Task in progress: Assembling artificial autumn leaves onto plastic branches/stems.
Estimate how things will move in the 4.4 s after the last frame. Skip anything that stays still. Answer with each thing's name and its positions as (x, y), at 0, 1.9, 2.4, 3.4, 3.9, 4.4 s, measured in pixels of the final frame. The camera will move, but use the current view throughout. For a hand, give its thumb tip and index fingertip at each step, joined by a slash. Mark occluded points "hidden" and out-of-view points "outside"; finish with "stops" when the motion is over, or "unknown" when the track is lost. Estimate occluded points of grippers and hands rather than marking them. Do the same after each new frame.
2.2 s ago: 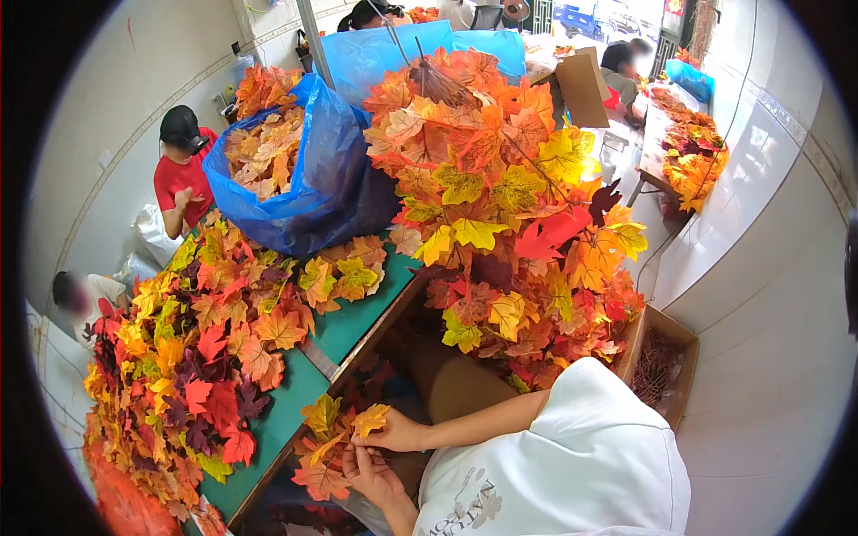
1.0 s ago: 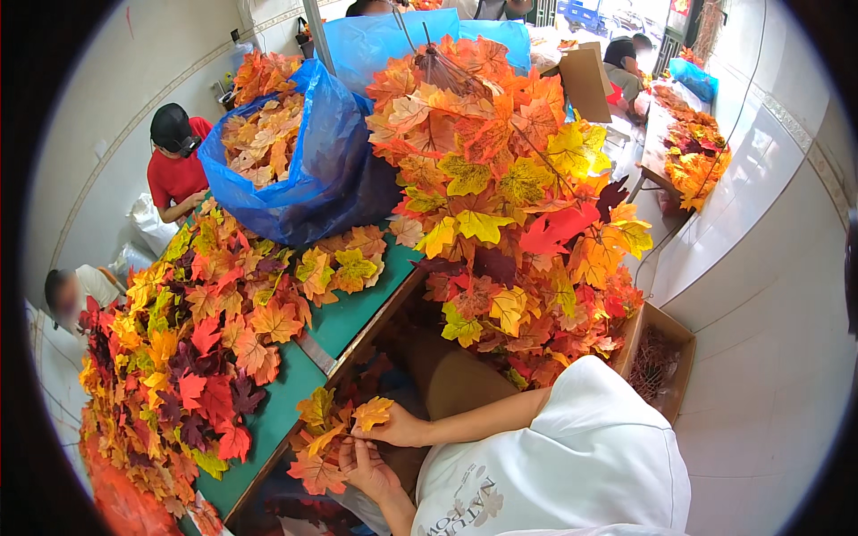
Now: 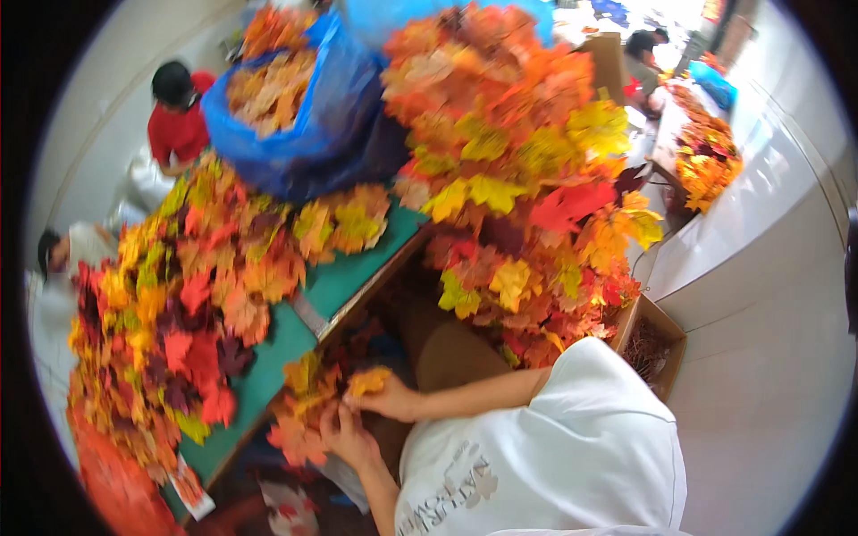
autumn leaf garland: (303, 409) (313, 394) stops
golden yellow maple leaf: (367, 382) (375, 364) (377, 366) stops
left hand: (343, 404)/(337, 401) (353, 389)/(346, 386) (351, 389)/(347, 388) (351, 390)/(349, 388) (356, 393)/(345, 383) (359, 392)/(352, 385)
right hand: (352, 401)/(353, 395) (358, 376)/(355, 375) (358, 379)/(356, 376) (359, 386)/(359, 386) (360, 377)/(358, 376) (363, 373)/(360, 375)

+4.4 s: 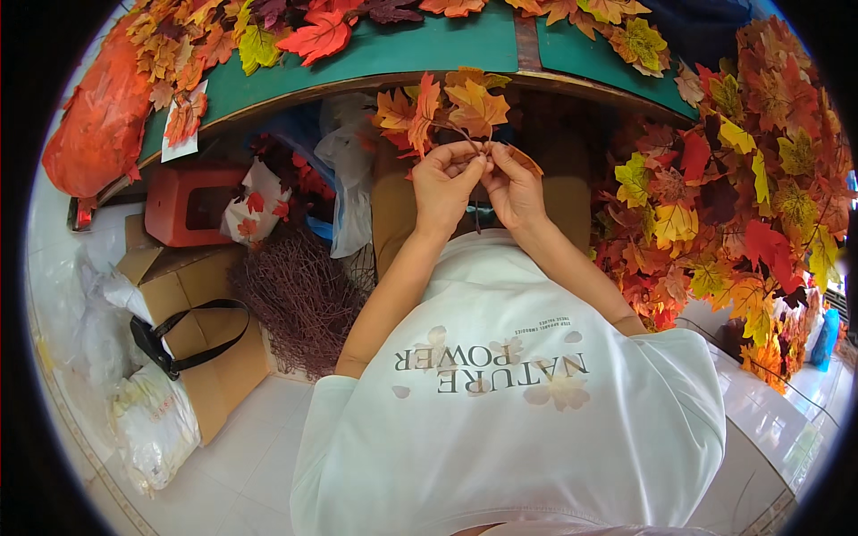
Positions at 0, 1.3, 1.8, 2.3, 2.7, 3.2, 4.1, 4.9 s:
autumn leaf garland: (440, 113) (439, 114) (432, 111) (374, 140) (357, 145) (372, 152) (384, 131) (406, 119)
golden yellow maple leaf: (524, 161) (522, 163) (520, 158) (433, 171) (394, 185) (420, 202) hidden hidden
left hand: (482, 157)/(479, 144) (482, 156)/(480, 146) (475, 151)/(472, 142) (397, 175)/(396, 168) (365, 189)/(367, 191) (391, 222)/(388, 212) (445, 155)/(440, 144) (447, 154)/(440, 135)
right hand: (502, 145)/(497, 144) (497, 150)/(496, 149) (490, 149)/(491, 146) (492, 25)/(487, 1) outside outside (463, 144)/(466, 124) (464, 140)/(473, 124)

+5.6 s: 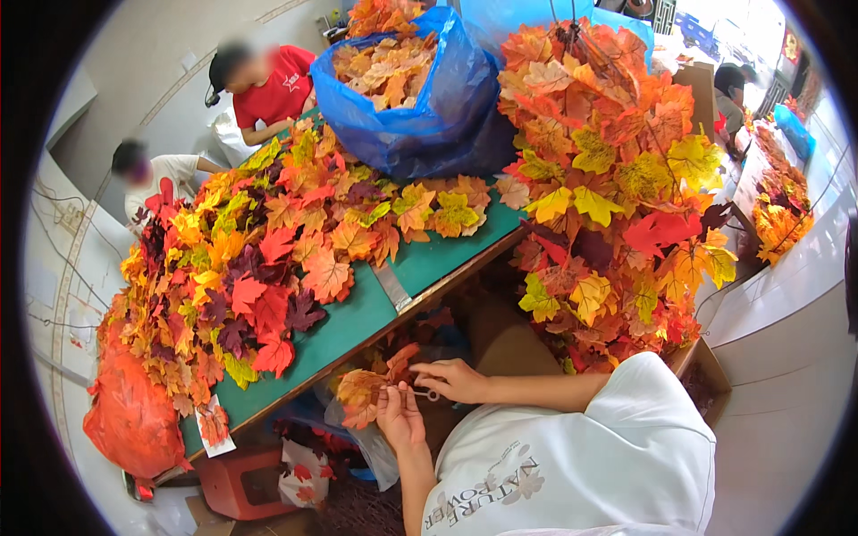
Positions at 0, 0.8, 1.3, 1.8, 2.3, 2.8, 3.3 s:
autumn leaf garland: (375, 386) (570, 195) (575, 179) (561, 205) (488, 264) (455, 290) (617, 280)
left hand: (392, 388)/(389, 384) (455, 346)/(445, 328) (462, 338)/(451, 325) (509, 363)/(505, 340) (441, 377)/(429, 362) (418, 387)/(394, 374) (537, 420)/(548, 403)
right hand: (421, 385)/(407, 368) (610, 12)/(603, 17) (588, 25)/(586, 32) (602, 68)/(611, 63) (499, 351)/(500, 342) (433, 340)/(432, 352) (731, 365)/(702, 389)

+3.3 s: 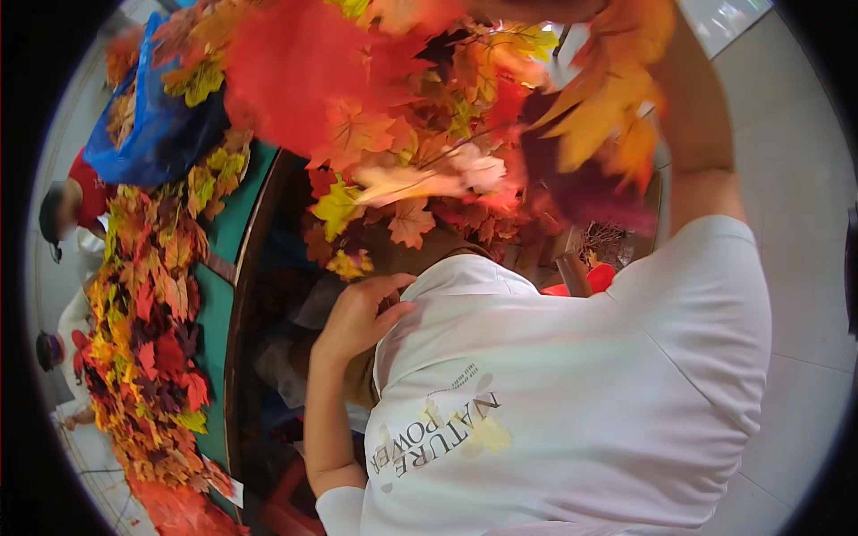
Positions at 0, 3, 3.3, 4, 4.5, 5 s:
autumn leaf garland: (416, 121) (375, 1) (375, 1) hidden hidden hidden
brown plastic vine stem: hidden hidden hidden (387, 511) (415, 491) (411, 487)
left hand: (407, 307)/(408, 284) (367, 499)/(370, 487) (377, 525)/(379, 513) outside (414, 493)/(406, 499) (400, 518)/(397, 512)
right hand: (441, 125)/(452, 192) (378, 468)/(367, 475) (424, 493)/(414, 496) (369, 498)/(375, 501) (403, 471)/(404, 481) (390, 451)/(391, 475)

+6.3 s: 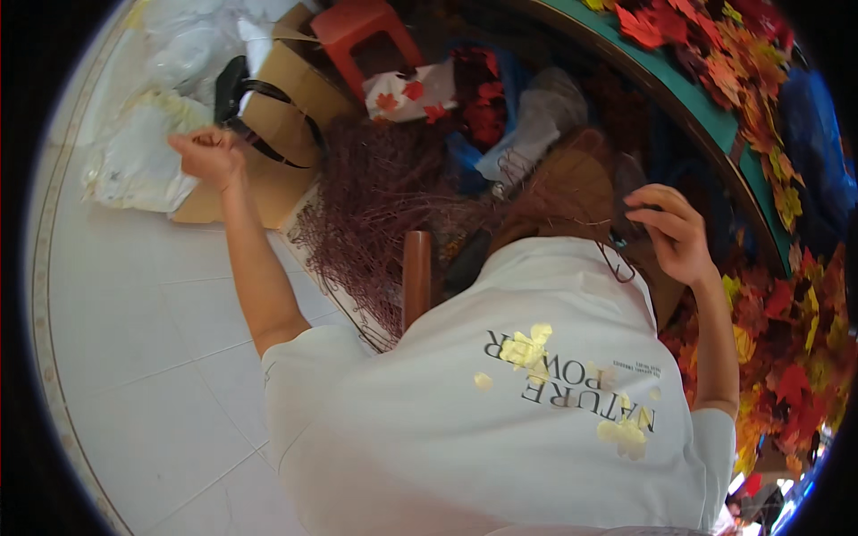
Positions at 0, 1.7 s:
left hand: (169, 140)/(206, 140) (242, 142)/(238, 146)
right hand: (655, 220)/(639, 213) (828, 375)/(839, 355)

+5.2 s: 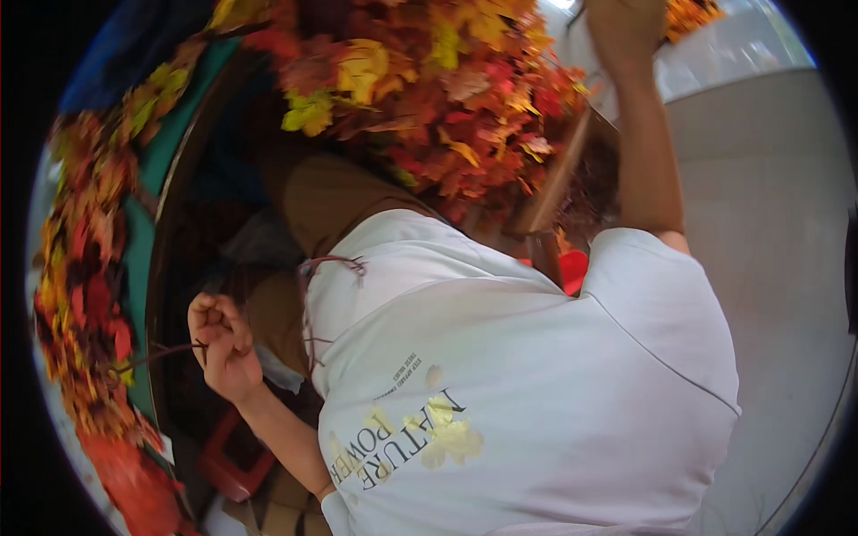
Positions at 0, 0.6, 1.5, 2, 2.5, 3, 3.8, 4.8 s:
brown plastic vine stem: (311, 301) (292, 276) (172, 301) (179, 323) (157, 330) (151, 302) (159, 273) (200, 277)
short brown plastic stem piece: (475, 164) (625, 116) hidden hidden hidden hidden hidden hidden
salmon pink maple leaf: hidden hidden hidden hidden hidden (121, 182) (159, 220) (166, 283)
orange maple leaf: hidden hidden hidden (85, 239) (98, 208) (104, 233) (121, 284) (147, 267)
left hand: (229, 348)/(213, 306) (229, 348)/(234, 323) (176, 313)/(168, 304) (184, 325)/(179, 318) (160, 333)/(157, 326) (153, 302)/(149, 303) (160, 277)/(151, 277) (178, 291)/(179, 288)
right hand: outside (624, 114)/(629, 104) (173, 297)/(170, 295) (141, 285)/(135, 286) (116, 197)/(109, 203) (116, 217)/(118, 208) (155, 256)/(152, 250) (154, 233)/(149, 233)

